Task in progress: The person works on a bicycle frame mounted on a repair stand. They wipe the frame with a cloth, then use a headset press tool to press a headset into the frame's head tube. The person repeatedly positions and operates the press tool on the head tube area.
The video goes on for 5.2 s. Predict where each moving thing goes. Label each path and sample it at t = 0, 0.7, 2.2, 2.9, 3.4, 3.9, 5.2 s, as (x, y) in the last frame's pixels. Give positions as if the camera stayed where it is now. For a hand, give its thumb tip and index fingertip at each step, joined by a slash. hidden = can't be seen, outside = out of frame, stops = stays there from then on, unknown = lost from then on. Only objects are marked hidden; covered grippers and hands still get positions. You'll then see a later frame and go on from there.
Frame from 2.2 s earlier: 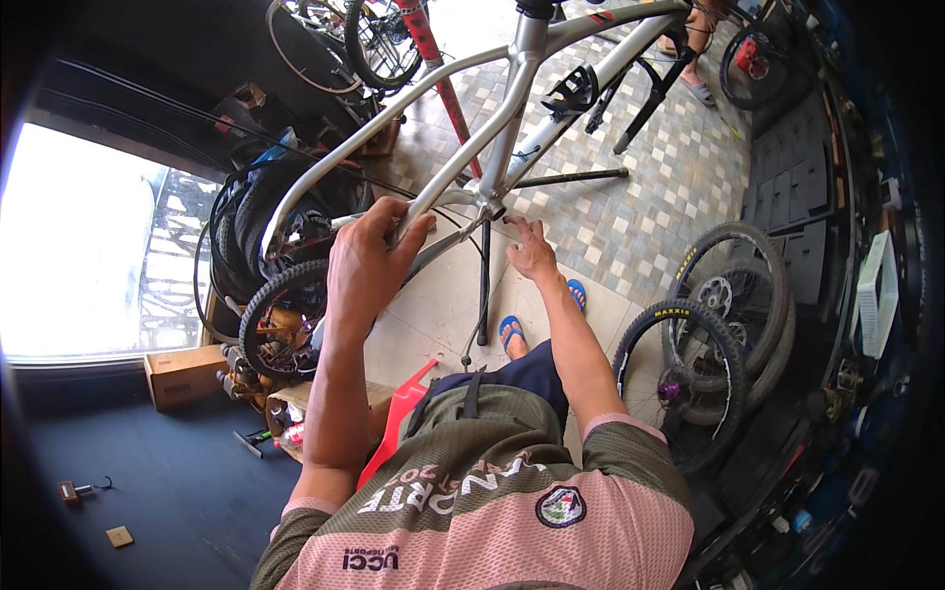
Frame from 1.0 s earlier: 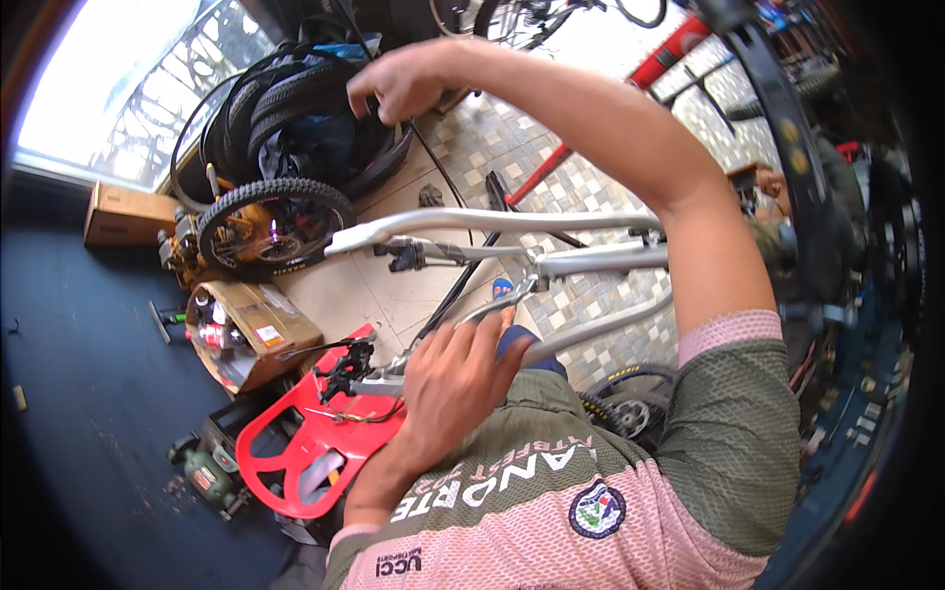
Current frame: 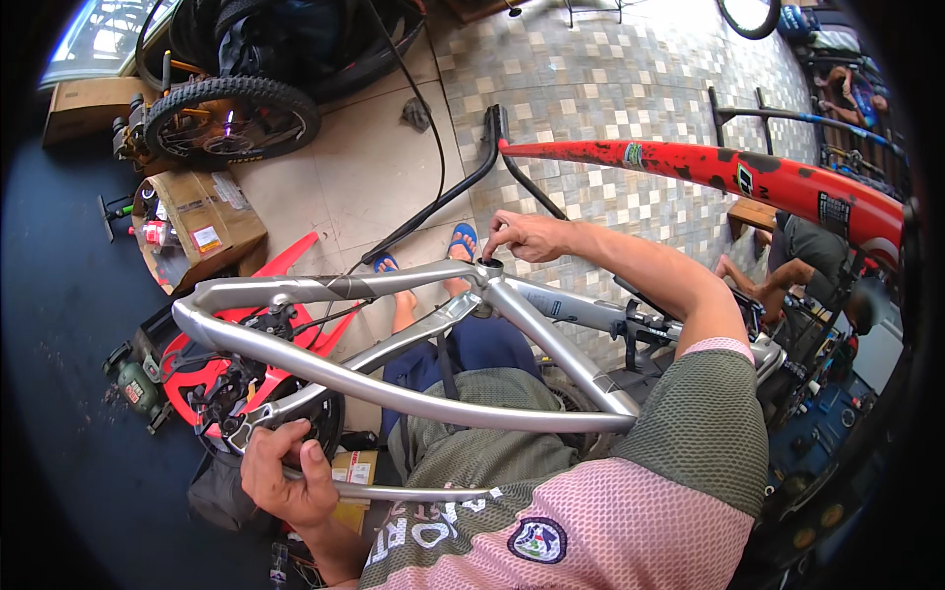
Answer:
left hand: (312, 438)/(297, 423) (311, 436)/(298, 425) (313, 434)/(301, 421) (317, 435)/(302, 421) (333, 432)/(316, 423) (368, 446)/(350, 435) (428, 539)/(444, 544)
right hand: (517, 247)/(486, 258) (515, 260)/(494, 262) (531, 246)/(493, 261) (523, 260)/(495, 267) (530, 259)/(499, 267) (258, 125)/(267, 104) (393, 530)/(401, 530)

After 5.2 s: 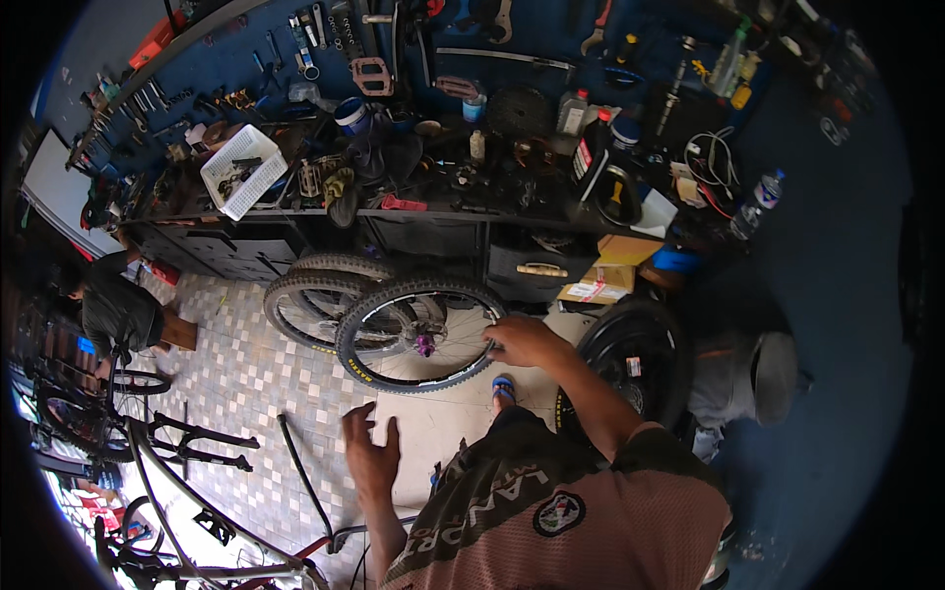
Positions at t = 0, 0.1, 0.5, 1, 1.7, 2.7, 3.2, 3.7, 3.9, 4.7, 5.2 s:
small metal bearing ring: hidden hidden hidden hidden hidden (278, 188) (278, 188) (278, 188) (281, 190) (379, 281) (414, 300)
left hand: (393, 423)/(374, 407) (423, 403)/(404, 385) (430, 371)/(415, 357) (404, 267)/(394, 256) (245, 185)/(246, 183) (233, 184)/(234, 181) (254, 213)/(254, 201) (281, 186)/(282, 180) (288, 193)/(289, 187) (388, 293)/(395, 288) (407, 314)/(413, 303)
right hand: (493, 356)/(488, 340) (507, 331)/(502, 316) (501, 290)/(496, 277) (532, 291)/(528, 276) (559, 266)/(555, 257) (435, 328)/(438, 314) (416, 350)/(425, 337) (403, 337)/(411, 323) (406, 340)/(415, 326) (385, 293)/(365, 265) (424, 313)/(396, 292)

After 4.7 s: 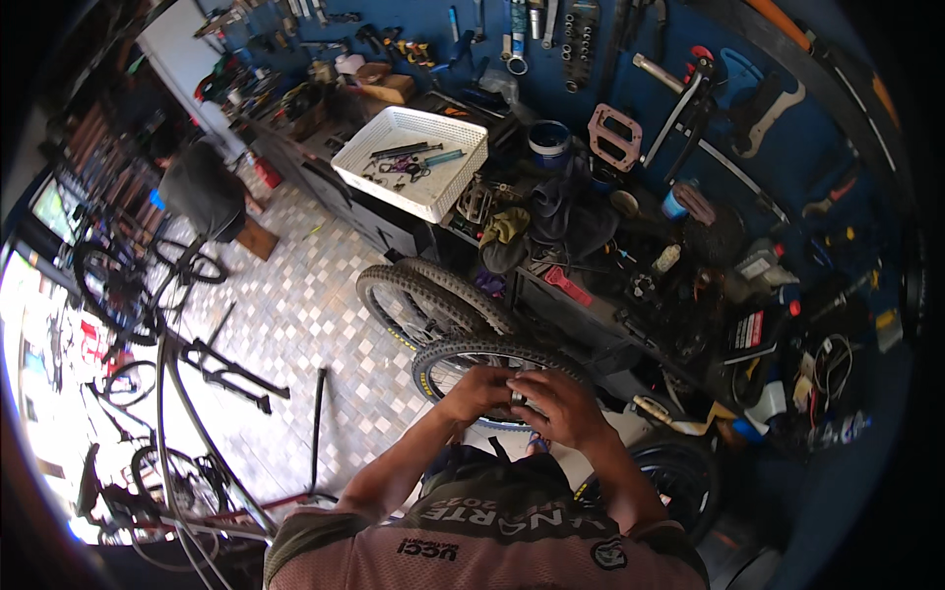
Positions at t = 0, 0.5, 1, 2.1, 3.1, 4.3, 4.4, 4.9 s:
headset press with black handles: (844, 296) (844, 296) (844, 296) (844, 296) (848, 293) (817, 393) (815, 413) (682, 497)
round metal press end plate: hidden hidden hidden (846, 301) (834, 312) (793, 416) (789, 432) (639, 528)
small metal bearing ring: (518, 397) (547, 444) (494, 497) (649, 426) (635, 435) (608, 483) (601, 492) (590, 544)
left hand: (515, 396)/(522, 388) (528, 440)/(535, 421) (492, 489)/(497, 481) (635, 423)/(633, 425) (623, 416)/(618, 423) (600, 459)/(604, 455) (593, 471)/(598, 468) (579, 499)/(610, 509)
right hand: (518, 412)/(514, 379) (547, 453)/(535, 430) (496, 502)/(489, 485) (836, 305)/(843, 301) (882, 255)/(865, 266) (867, 358)/(844, 365) (864, 384)/(841, 389) (717, 494)/(683, 485)

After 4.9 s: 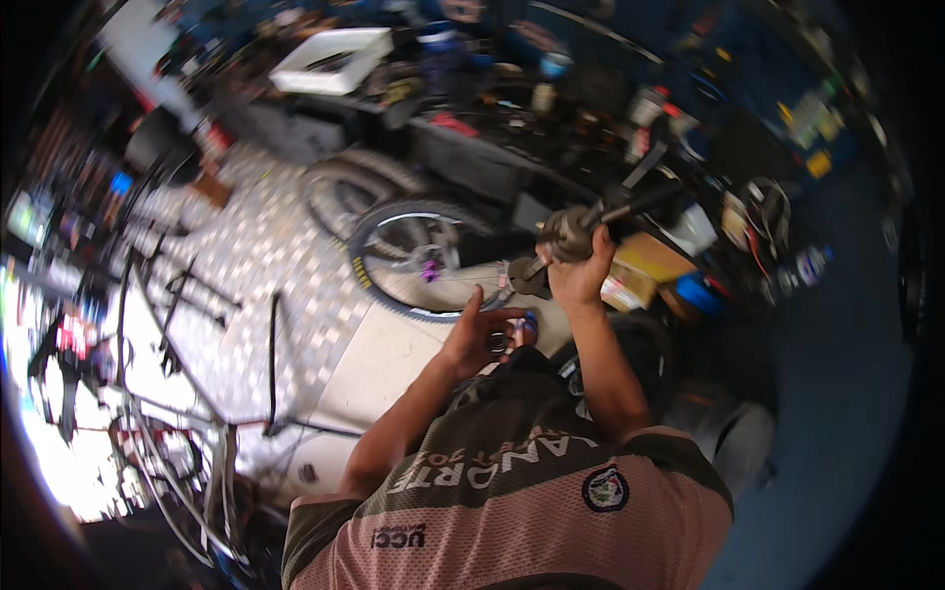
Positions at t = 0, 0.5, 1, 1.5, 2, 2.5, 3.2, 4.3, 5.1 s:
headset press with black handles: (569, 236) (310, 317) (233, 310) (194, 307) (186, 372) (186, 394) (233, 356) (225, 374) (205, 343)
round metal press end plate: (529, 276) (275, 345) (183, 316) (141, 314) (142, 393) (145, 420) (142, 508) (121, 455) (150, 432)
left hand: (476, 286)/(522, 313) (246, 347)/(274, 321) (184, 299)/(199, 301) (135, 322)/(145, 297) (134, 392)/(150, 376) (133, 426)/(147, 403) (142, 532)/(130, 494) (121, 484)/(113, 441) (145, 455)/(146, 419)
right hand: (608, 225)/(565, 222) (328, 259)/(307, 323) (297, 334)/(272, 295) (237, 296)/(234, 301) (229, 348)/(222, 346) (225, 371)/(211, 361) (266, 318)/(255, 310) (260, 338)/(248, 332) (233, 333)/(219, 323)

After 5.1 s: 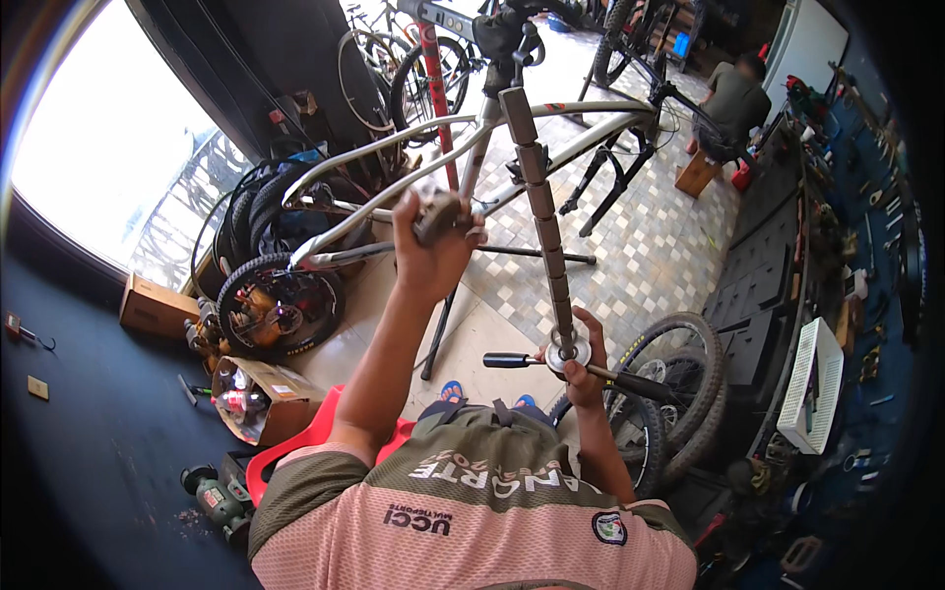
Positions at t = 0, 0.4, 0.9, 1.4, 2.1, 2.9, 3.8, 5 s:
headset press with black handles: (557, 280) (549, 314) (516, 328) (503, 314) (487, 294) (484, 294) (478, 281) (471, 268)
round metal press end plate: (439, 218) (436, 328) (405, 285) (418, 214) (425, 216) (427, 216) hidden hidden
left hand: (404, 193)/(457, 203) (418, 310)/(440, 323) (383, 271)/(400, 277) (401, 205)/(424, 208) (412, 204)/(433, 206) (412, 204)/(435, 208) (430, 208)/(436, 213) (441, 213)/(450, 216)
right hand: (566, 359)/(579, 309) (572, 370)/(581, 346) (543, 374)/(552, 358) (528, 353)/(538, 341) (505, 334)/(517, 324) (498, 331)/(513, 315) (492, 317)/(506, 305) (480, 293)/(491, 287)

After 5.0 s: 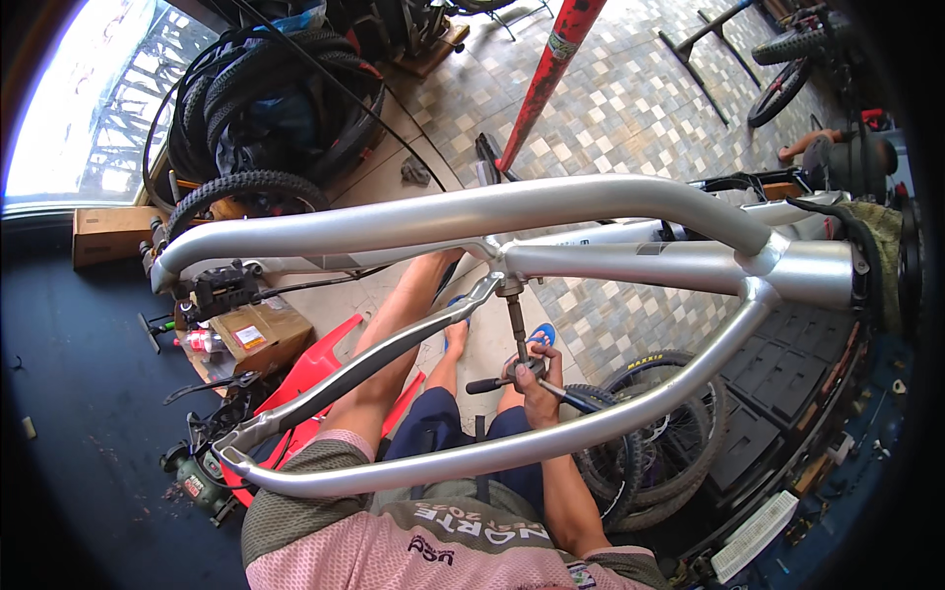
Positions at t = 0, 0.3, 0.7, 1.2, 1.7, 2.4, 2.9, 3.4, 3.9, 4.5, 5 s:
headset press with black handles: (514, 310) (505, 296) (508, 288) (511, 293) stops
left hand: (488, 194)/(499, 196) (473, 201)/(486, 201) (479, 195)/(491, 211) (494, 209)/(494, 223) (502, 188)/(518, 195) (491, 165)/(502, 208) (490, 170)/(503, 194) (504, 169)/(506, 207) stops
right hand: (519, 367)/(534, 348) (496, 342)/(526, 310) (494, 313)/(525, 281) (491, 308)/(524, 269) (492, 307)/(525, 270) (493, 337)/(536, 285) (488, 313)/(521, 286) (496, 307)/(521, 288) (540, 333)/(557, 314) (484, 356)/(478, 335) (489, 359)/(478, 331)

